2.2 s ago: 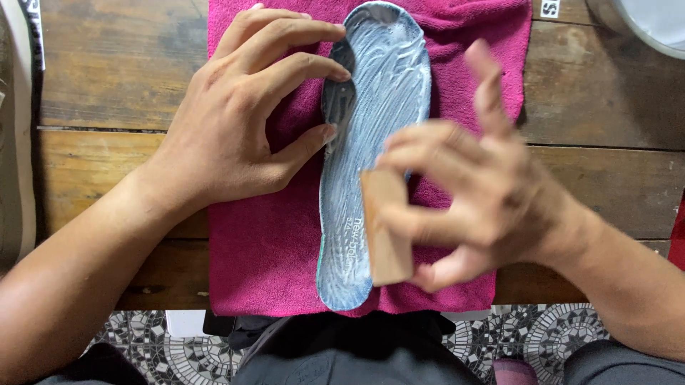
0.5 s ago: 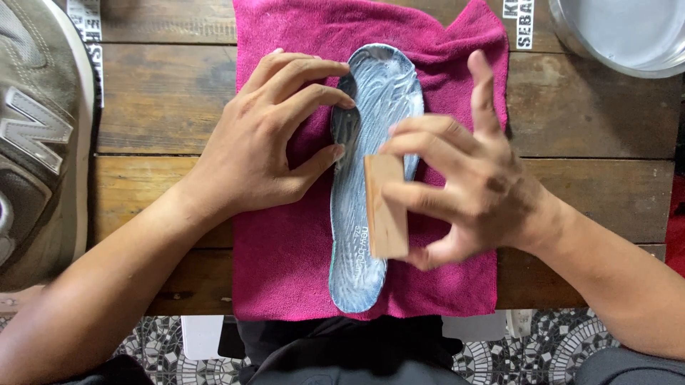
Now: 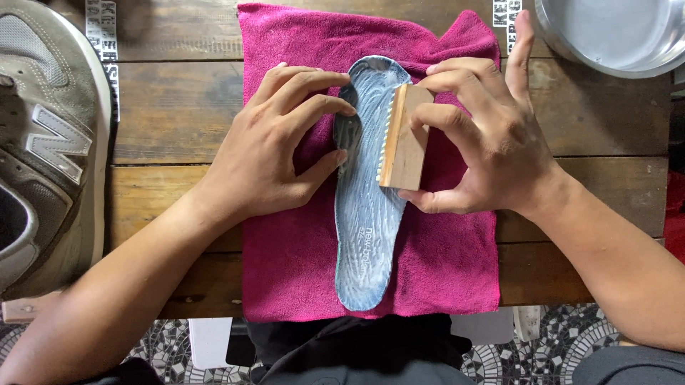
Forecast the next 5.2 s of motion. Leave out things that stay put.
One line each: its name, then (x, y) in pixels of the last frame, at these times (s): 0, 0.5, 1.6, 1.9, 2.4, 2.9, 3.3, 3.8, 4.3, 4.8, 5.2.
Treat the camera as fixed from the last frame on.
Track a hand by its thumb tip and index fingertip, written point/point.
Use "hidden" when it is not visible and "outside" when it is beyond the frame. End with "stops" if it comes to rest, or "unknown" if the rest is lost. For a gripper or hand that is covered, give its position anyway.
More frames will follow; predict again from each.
wooden scrub brush: (405, 137) (361, 238) (358, 281) (389, 197) (364, 253) (352, 261) (353, 252) (350, 210) (381, 130) (387, 128) (381, 101)
left hand: (344, 152)/(350, 114) (343, 152)/(349, 114) (337, 151)/(346, 113) (338, 148)/(349, 110) (335, 149)/(348, 111) (338, 147)/(352, 109) (342, 146)/(354, 110) (335, 153)/(344, 84) (337, 150)/(332, 63) (338, 151)/(326, 60) (335, 154)/(330, 68)
right hand: (387, 195)/(415, 117) (376, 268)/(368, 210) (366, 289)/(356, 257) (379, 252)/(379, 195) (381, 276)/(365, 236) (372, 288)/(352, 239) (371, 275)/(354, 227) (366, 246)/(360, 187) (378, 190)/(395, 116) (386, 199)/(399, 126) (377, 169)/(390, 114)

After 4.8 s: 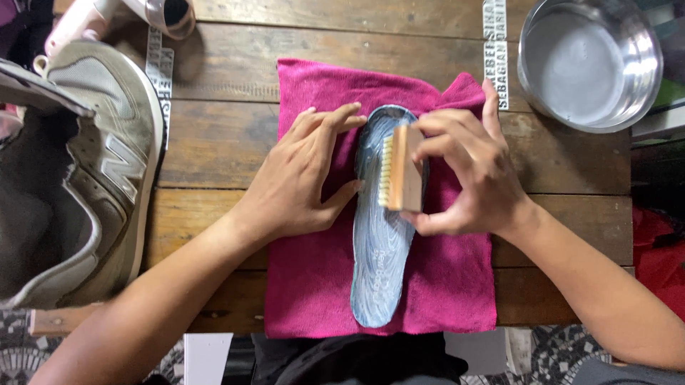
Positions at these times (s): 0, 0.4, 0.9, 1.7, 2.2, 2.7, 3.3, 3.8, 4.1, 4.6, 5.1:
wooden scrub brush: (402, 168) (398, 146) (392, 162) (399, 158) (369, 189) (369, 159) (464, 102) (632, 52) (631, 52) (578, 64) (579, 57)
left hand: (362, 185)/(359, 114) (358, 187)/(360, 120) (359, 188)/(360, 120) (359, 189)/(367, 119) (353, 192)/(361, 113) (360, 193)/(352, 108) (360, 191)/(362, 113) (425, 285)/(382, 257) (411, 242)/(378, 235) (391, 216)/(370, 208) (380, 221)/(384, 183)
right hand: (401, 227)/(412, 166) (393, 201)/(406, 156) (390, 209)/(399, 161) (395, 208)/(406, 160) (377, 222)/(380, 179) (377, 200)/(384, 152) (457, 156)/(488, 96) (604, 87)/(651, 65) (617, 56)/(649, 50) (557, 87)/(588, 39) (549, 86)/(583, 38)

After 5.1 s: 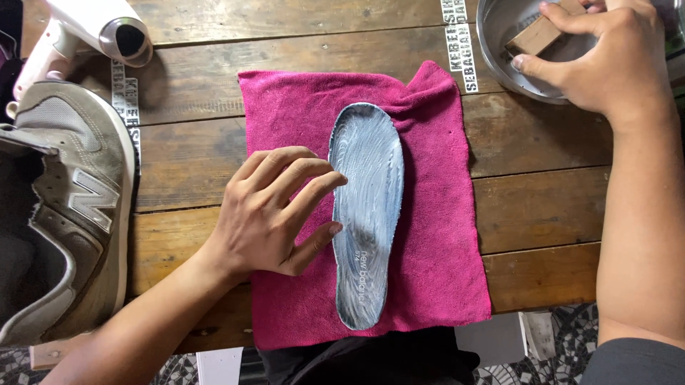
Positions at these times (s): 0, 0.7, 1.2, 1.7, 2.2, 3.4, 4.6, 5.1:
wooden scrub brush: (544, 29) (545, 36) (546, 33) (558, 29) (544, 28) (562, 29) (584, 26) hidden
left hand: (342, 223)/(344, 184) (339, 220)/(338, 177) (338, 217)/(336, 177) (339, 211)/(335, 167) (338, 208)/(338, 163) (328, 185)/(335, 166) (332, 191)/(338, 186) (351, 240)/(339, 146)
right hand: (518, 63)/(545, 9) (519, 67)/(548, 17) (524, 58)/(553, 8) (535, 53)/(568, 9) (518, 58)/(551, 5) (536, 56)/(581, 30) (551, 31)/(605, 17) unknown

